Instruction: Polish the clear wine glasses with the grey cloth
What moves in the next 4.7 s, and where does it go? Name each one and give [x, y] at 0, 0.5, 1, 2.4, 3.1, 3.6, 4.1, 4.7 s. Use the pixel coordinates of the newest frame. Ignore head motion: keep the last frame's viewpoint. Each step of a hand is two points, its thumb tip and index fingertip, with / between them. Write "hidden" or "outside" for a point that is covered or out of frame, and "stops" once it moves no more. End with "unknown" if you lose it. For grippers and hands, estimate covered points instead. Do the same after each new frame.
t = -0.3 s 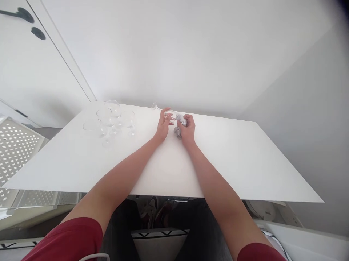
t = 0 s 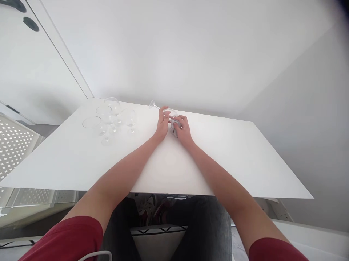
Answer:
grey cloth: [176, 126] [180, 119] [180, 123] [179, 123] [196, 120] [199, 114] [188, 115] [191, 114]
clear wine glass: [166, 113] [170, 112] hidden [171, 115] [190, 116] [183, 119] stops
right hand: [174, 122]/[174, 118] [179, 119]/[177, 116] [180, 124]/[176, 112] [173, 126]/[174, 117] [198, 114]/[194, 118] [202, 110]/[196, 110] [186, 118]/[183, 114] [191, 117]/[190, 112]

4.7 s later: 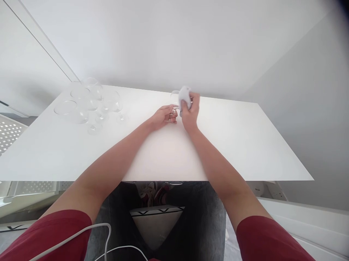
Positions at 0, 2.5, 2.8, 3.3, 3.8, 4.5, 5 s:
grey cloth: [185, 97] hidden [187, 99] [177, 100] [183, 99] [165, 109] [160, 110]
clear wine glass: [176, 102] [174, 103] [174, 105] [172, 103] [172, 106] [159, 100] [159, 97]
left hand: [178, 107]/[179, 109] [174, 97]/[176, 106] [166, 92]/[177, 107] [168, 91]/[176, 103] [162, 88]/[177, 101] [146, 85]/[162, 89] [152, 87]/[157, 81]

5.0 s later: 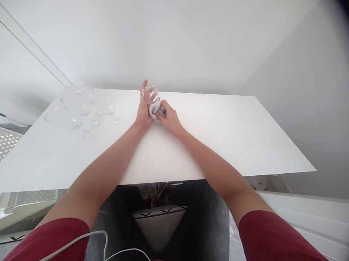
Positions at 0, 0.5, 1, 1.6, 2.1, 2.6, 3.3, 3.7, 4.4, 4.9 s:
grey cloth: [155, 110] [158, 114] [171, 112] [168, 111] [183, 103] [182, 101] [181, 100] [170, 104] [173, 105] [175, 106]
clear wine glass: [153, 98] [154, 99] [162, 102] [171, 101] [171, 103] [172, 102] [164, 102] [160, 99] [166, 104] [167, 105]
left hand: [144, 88]/[150, 81] [147, 88]/[156, 89] [154, 89]/[167, 93] [165, 94]/[172, 92] [163, 94]/[173, 100] [165, 96]/[176, 101] [175, 106]/[167, 97] [170, 104]/[162, 94] [170, 109]/[166, 100] [173, 108]/[167, 100]
right hand: [154, 113]/[160, 111] [155, 112]/[160, 106] [170, 97]/[163, 104] [170, 97]/[166, 99] [180, 89]/[174, 95] unknown

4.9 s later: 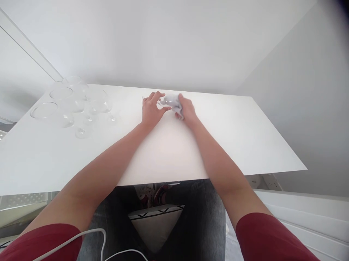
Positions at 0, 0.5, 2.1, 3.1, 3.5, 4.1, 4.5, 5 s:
grey cloth: [173, 104] [176, 101] [177, 99] [178, 103] [168, 104] [164, 114] [161, 110] [163, 113]
clear wine glass: [165, 102] [168, 101] [174, 94] [178, 99] [173, 95] [160, 96] stops
left hand: [171, 106]/[164, 97] [173, 105]/[167, 95] [173, 102]/[168, 112] [172, 116]/[164, 118] [173, 106]/[170, 109] [155, 87]/[166, 93] [160, 90]/[166, 93] [155, 85]/[166, 93]
right hand: [176, 90]/[174, 104] [168, 102]/[173, 106] [188, 88]/[176, 98] [183, 88]/[179, 94] [169, 95]/[168, 96] [165, 94]/[160, 109] [153, 102]/[159, 103] [157, 101]/[160, 102]

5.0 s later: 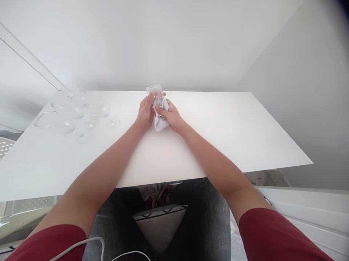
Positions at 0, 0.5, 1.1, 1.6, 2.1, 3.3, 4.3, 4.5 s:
grey cloth: [161, 115] [157, 115] [159, 115] [159, 114] [161, 117] [162, 116] [176, 112] [175, 109]
left hand: [151, 89]/[162, 95] [149, 88]/[160, 94] [153, 90]/[160, 96] [151, 89]/[160, 95] [148, 88]/[161, 95] [144, 88]/[157, 93] [164, 105]/[160, 92] [164, 104]/[158, 91]
right hand: [154, 104]/[157, 104] [152, 107]/[156, 110] [152, 105]/[159, 109] [154, 102]/[160, 109] [153, 103]/[156, 111] [156, 101]/[158, 108] [180, 90]/[179, 101] [179, 89]/[177, 99]

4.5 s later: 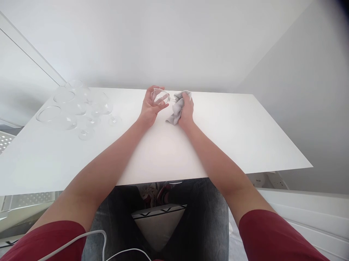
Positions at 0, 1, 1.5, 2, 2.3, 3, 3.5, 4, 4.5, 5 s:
grey cloth: [178, 109] [178, 109] [178, 107] [178, 112] [176, 110] [179, 111] [176, 110] [177, 114] [174, 119] [168, 117]
clear wine glass: [162, 96] [164, 98] [165, 99] [164, 97] [164, 97] [162, 96] [161, 95] [162, 96] [153, 93] [155, 93]
left hand: [167, 103]/[162, 89] [169, 107]/[164, 92] [170, 108]/[166, 91] [166, 105]/[165, 88] [165, 103]/[164, 87] [163, 98]/[162, 85] [164, 100]/[161, 85] [165, 101]/[164, 86] [149, 89]/[155, 82] [158, 93]/[155, 83]
right hand: [183, 88]/[180, 98] [180, 91]/[179, 99] [185, 90]/[181, 98] [181, 92]/[179, 103] [177, 91]/[177, 99] [188, 86]/[183, 98] [183, 90]/[180, 99] [185, 89]/[180, 103] [169, 92]/[171, 106] [159, 104]/[166, 113]

